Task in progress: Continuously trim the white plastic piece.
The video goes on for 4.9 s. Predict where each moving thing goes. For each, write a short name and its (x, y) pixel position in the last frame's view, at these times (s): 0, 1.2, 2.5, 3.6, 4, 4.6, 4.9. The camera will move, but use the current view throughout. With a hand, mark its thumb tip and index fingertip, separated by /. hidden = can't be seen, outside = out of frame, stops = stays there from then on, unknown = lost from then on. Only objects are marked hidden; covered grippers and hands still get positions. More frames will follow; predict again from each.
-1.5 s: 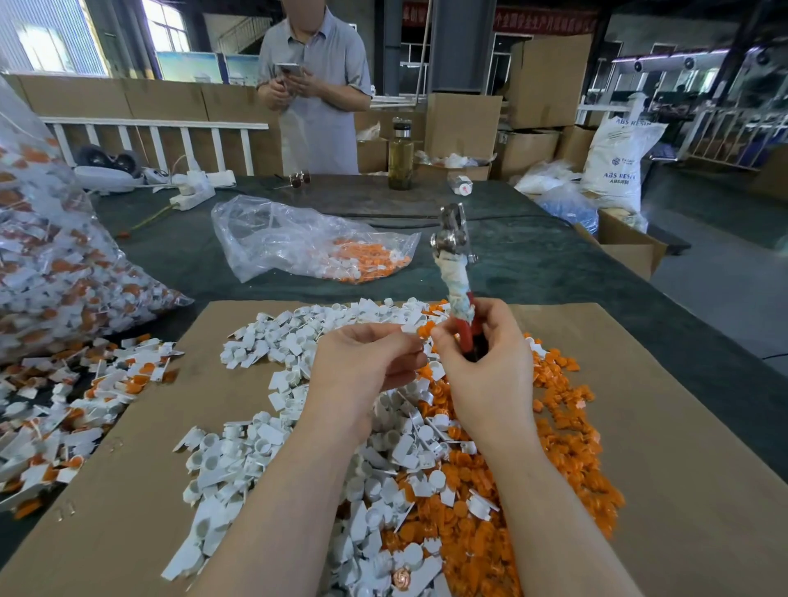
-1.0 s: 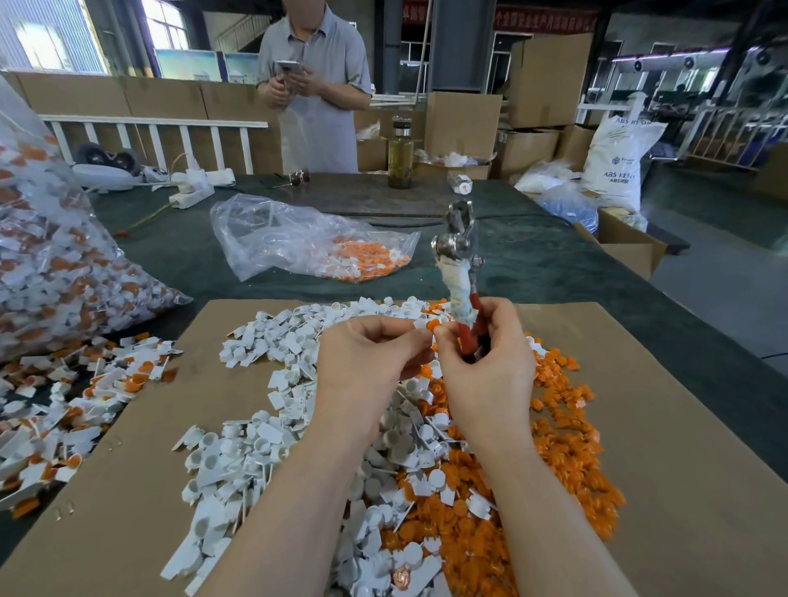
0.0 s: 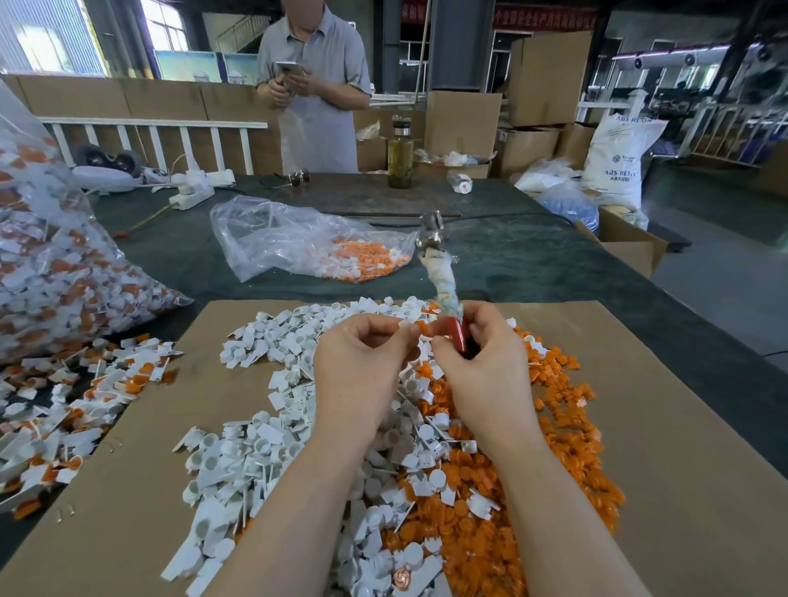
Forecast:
red-handled pliers wrapped in tape: (441, 277) (408, 334) (482, 337) (465, 305) (454, 282) (441, 284) (440, 285)
white plastic piece with orange insert: (414, 325) (362, 298) hidden (185, 372) stops
white plastic piece with orange insert: hidden hidden hidden (357, 324) (404, 327) (423, 326) (419, 329)
left hand: (415, 323)/(409, 325) (361, 300)/(363, 300) (192, 353)/(192, 344) (367, 324)/(361, 326) (414, 335)/(408, 323) (432, 328)/(436, 323) (423, 331)/(433, 325)
right hand: (429, 330)/(437, 314) (418, 386)/(416, 378) (496, 369)/(504, 375) (461, 345)/(469, 360) (439, 329)/(442, 332) (432, 328)/(439, 313) (429, 330)/(431, 323)

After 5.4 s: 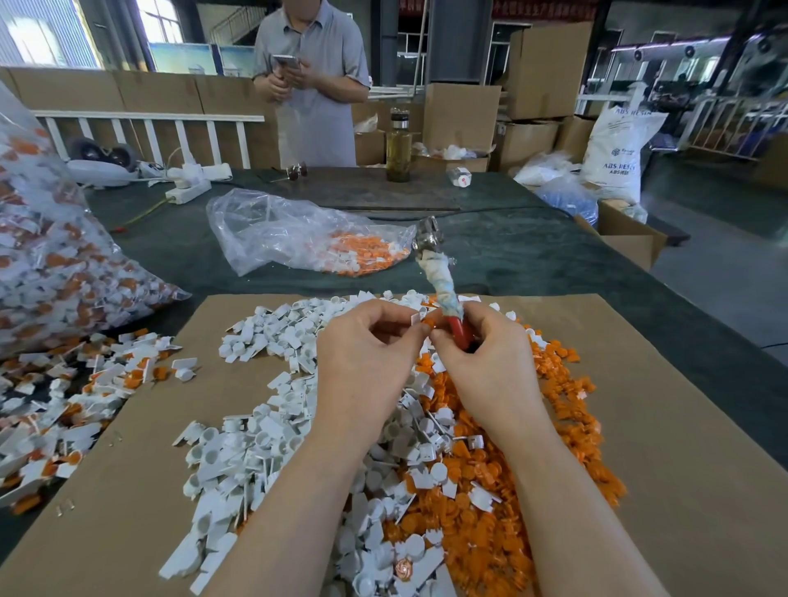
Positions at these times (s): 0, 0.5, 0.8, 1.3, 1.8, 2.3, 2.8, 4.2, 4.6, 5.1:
red-handled pliers wrapped in tape: (441, 278) (442, 276) (456, 277) (441, 288) (452, 274) (424, 312) (408, 329) (482, 332) (465, 341) (463, 341)
white plastic piece with orange insert: (416, 320) (415, 318) (400, 309) (391, 307) (418, 317) (377, 298) (362, 292) hidden hidden hidden
left hand: (427, 321)/(426, 316) (426, 317)/(423, 313) (404, 311)/(401, 307) (395, 309)/(389, 306) (422, 316)/(421, 313) (379, 304)/(375, 299) (363, 298)/(361, 294) (229, 347)/(206, 331) (317, 363)/(311, 353) (302, 371)/(317, 352)
right hand: (428, 326)/(428, 324) (426, 322)/(428, 318) (438, 327)/(437, 318) (426, 338)/(431, 347) (428, 312)/(432, 331) (413, 367)/(421, 357) (412, 380)/(419, 378) (494, 365)/(505, 364) (481, 371)/(493, 366) (478, 369)/(487, 369)

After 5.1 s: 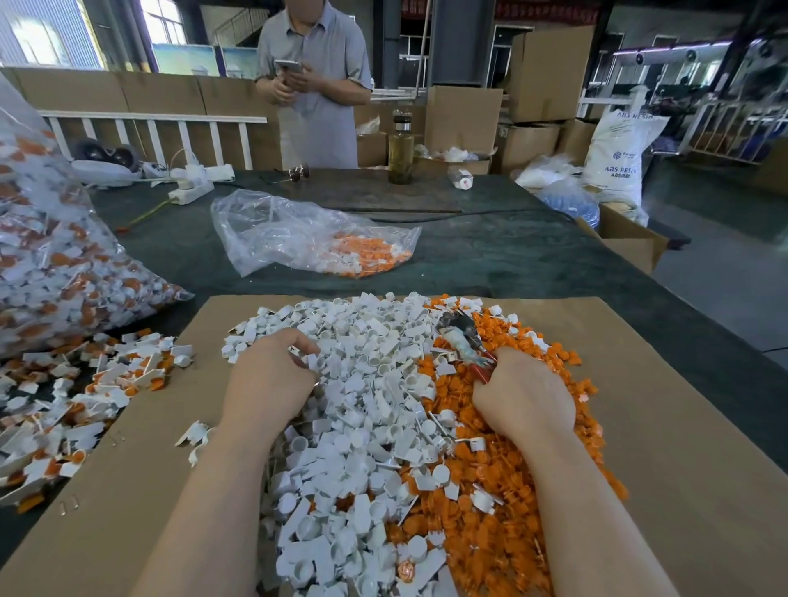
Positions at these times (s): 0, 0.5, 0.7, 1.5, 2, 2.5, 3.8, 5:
red-handled pliers wrapped in tape: (465, 343) (468, 287) (457, 285) (460, 284) (474, 277) (475, 279) (456, 281) (428, 330)
white plastic piece with orange insert: (299, 354) (390, 333) (399, 331) (413, 328) (424, 327) (427, 317) (423, 320) (376, 301)
left hand: (305, 372)/(319, 354) (407, 344)/(403, 331) (422, 338)/(414, 326) (424, 334)/(412, 328) (435, 336)/(422, 331) (435, 326)/(427, 321) (427, 328)/(427, 328) (380, 306)/(378, 305)
right hand: (480, 372)/(489, 372) (451, 333)/(443, 323) (436, 331)/(431, 328) (436, 327)/(432, 323) (438, 316)/(440, 316) (443, 311)/(448, 317) (427, 319)/(441, 325) (421, 392)/(415, 369)

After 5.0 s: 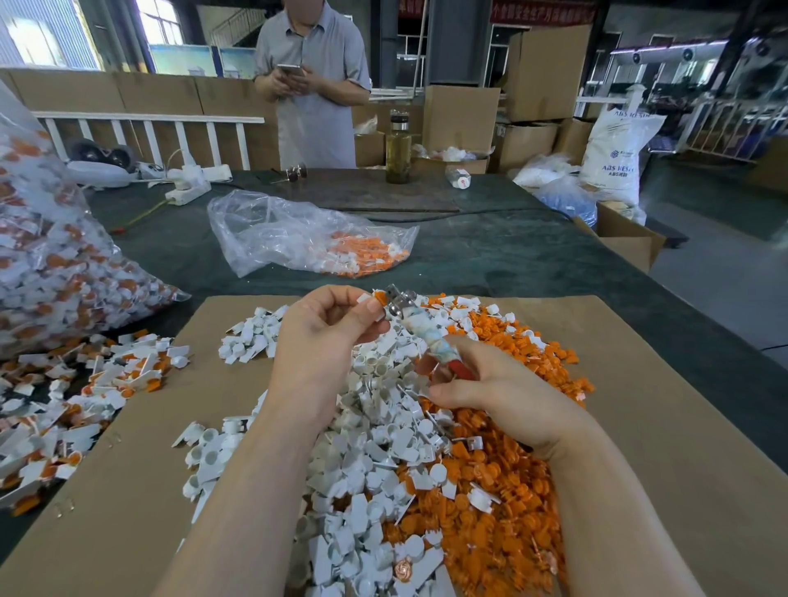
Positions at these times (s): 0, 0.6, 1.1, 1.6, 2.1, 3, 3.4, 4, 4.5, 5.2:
red-handled pliers wrapped in tape: (425, 329) (410, 332) (469, 318) (489, 339) (474, 347) (469, 283) (448, 287) (452, 281) (451, 281) (440, 288)
white plastic piece with orange insert: (372, 299) (366, 299) (196, 347) (190, 348) (184, 349) stops
white plastic piece with orange insert: hidden hidden hidden hidden (296, 365) (401, 326) (409, 331) (416, 327) (423, 332) (396, 317)
left hand: (377, 305)/(374, 303) (370, 304)/(368, 303) (194, 348)/(197, 338) (220, 355)/(220, 342) (283, 367)/(297, 353) (418, 332)/(407, 328) (419, 338)/(408, 335) (421, 336)/(415, 328) (430, 336)/(435, 329) (403, 322)/(392, 318)
right hand: (418, 390)/(412, 368) (424, 380)/(414, 384) (473, 350)/(483, 357) (500, 369)/(515, 374) (489, 380)/(502, 383) (444, 317)/(446, 335) (418, 329)/(431, 331) (431, 328)/(446, 315) (431, 330)/(447, 321) (428, 337)/(429, 328)

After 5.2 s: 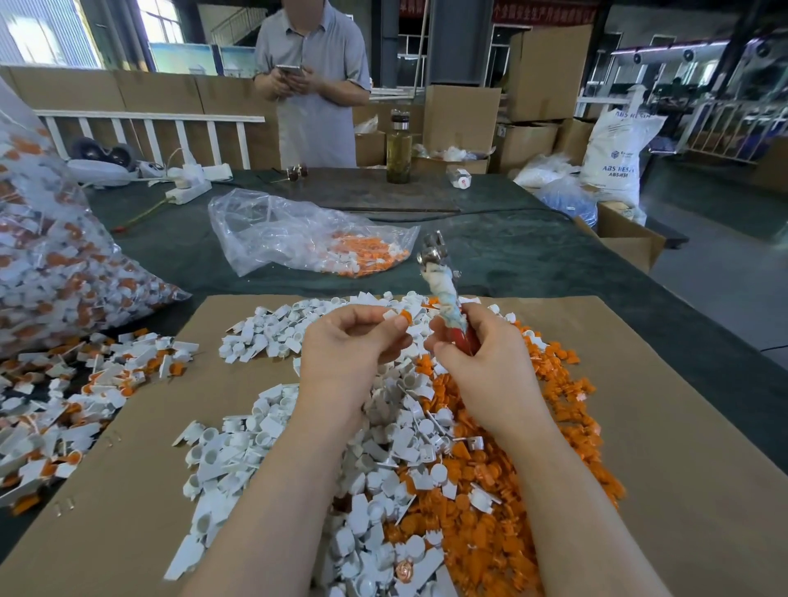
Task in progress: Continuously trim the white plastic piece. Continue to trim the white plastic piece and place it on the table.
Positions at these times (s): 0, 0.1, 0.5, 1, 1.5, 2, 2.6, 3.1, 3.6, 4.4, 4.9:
red-handled pliers wrapped in tape: (442, 287) (438, 294) (421, 326) (412, 333) (441, 320) (489, 338) (465, 348) (460, 343) (467, 323) (462, 280) (456, 285)
white plastic piece with orange insert: (398, 316) (391, 313) (370, 301) (365, 296) (271, 316) hidden hidden hidden hidden hidden hidden
white plastic piece with orange insert: hidden hidden hidden hidden hidden hidden hidden (319, 336) (362, 342) (408, 325) (416, 318)
left hand: (404, 321)/(394, 317) (399, 319)/(390, 313) (376, 307)/(370, 302) (373, 304)/(367, 299) (281, 319)/(272, 310) (184, 381)/(181, 383) (306, 367)/(313, 359) (325, 339)/(338, 328) (381, 354)/(367, 330) (415, 328)/(411, 327) (422, 324)/(418, 322)
right hand: (430, 336)/(431, 327) (430, 346)/(429, 337) (419, 386)/(424, 372) (423, 382)/(414, 384) (444, 357)/(450, 364) (502, 378)/(513, 377) (479, 380)/(488, 383) (471, 371)/(479, 371) (477, 356)/(482, 360) (433, 318)/(437, 325) (432, 317)/(446, 330)

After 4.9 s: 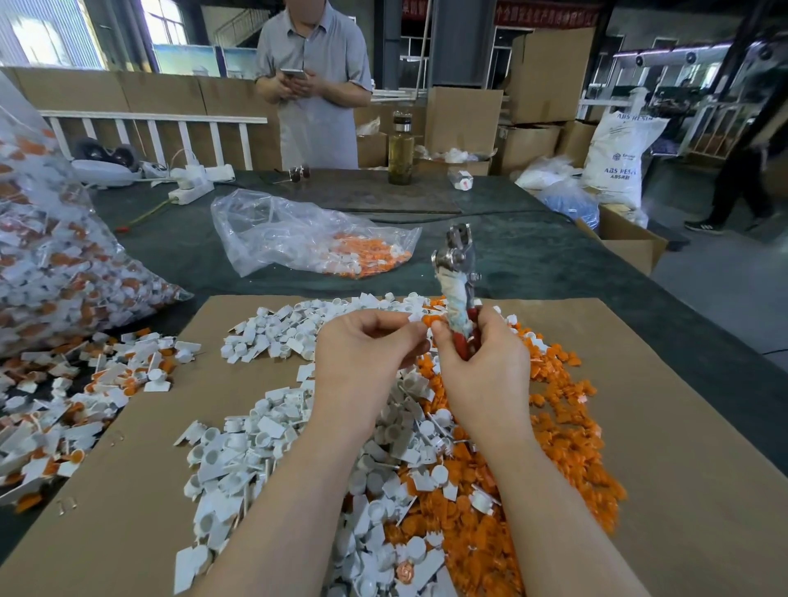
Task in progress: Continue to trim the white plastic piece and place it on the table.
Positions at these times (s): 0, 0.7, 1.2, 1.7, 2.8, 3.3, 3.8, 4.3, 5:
red-handled pliers wrapped in tape: (457, 287) (443, 288) (444, 302) (419, 334) (472, 314) (493, 333) (472, 347) (471, 349) (471, 303)
white plastic piece with orange insert: (416, 320) (417, 321) (392, 314) (373, 302) (217, 333) hidden hidden hidden hidden
white plastic piece: hidden hidden hidden hidden hidden hidden hidden (312, 368) (384, 337)
left hand: (422, 326)/(419, 324) (427, 326)/(424, 323) (396, 318)/(388, 316) (378, 306)/(373, 306) (222, 333)/(228, 326) (186, 337)/(193, 329) (296, 367)/(298, 369) (302, 368)/(312, 363) (377, 318)/(384, 322)
right hand: (432, 319)/(446, 332) (428, 325)/(436, 335) (426, 358)/(424, 349) (417, 393)/(411, 376) (468, 348)/(476, 357) (502, 371)/(515, 373) (486, 379)/(497, 379) (486, 380)/(497, 384) (455, 336)/(464, 348)

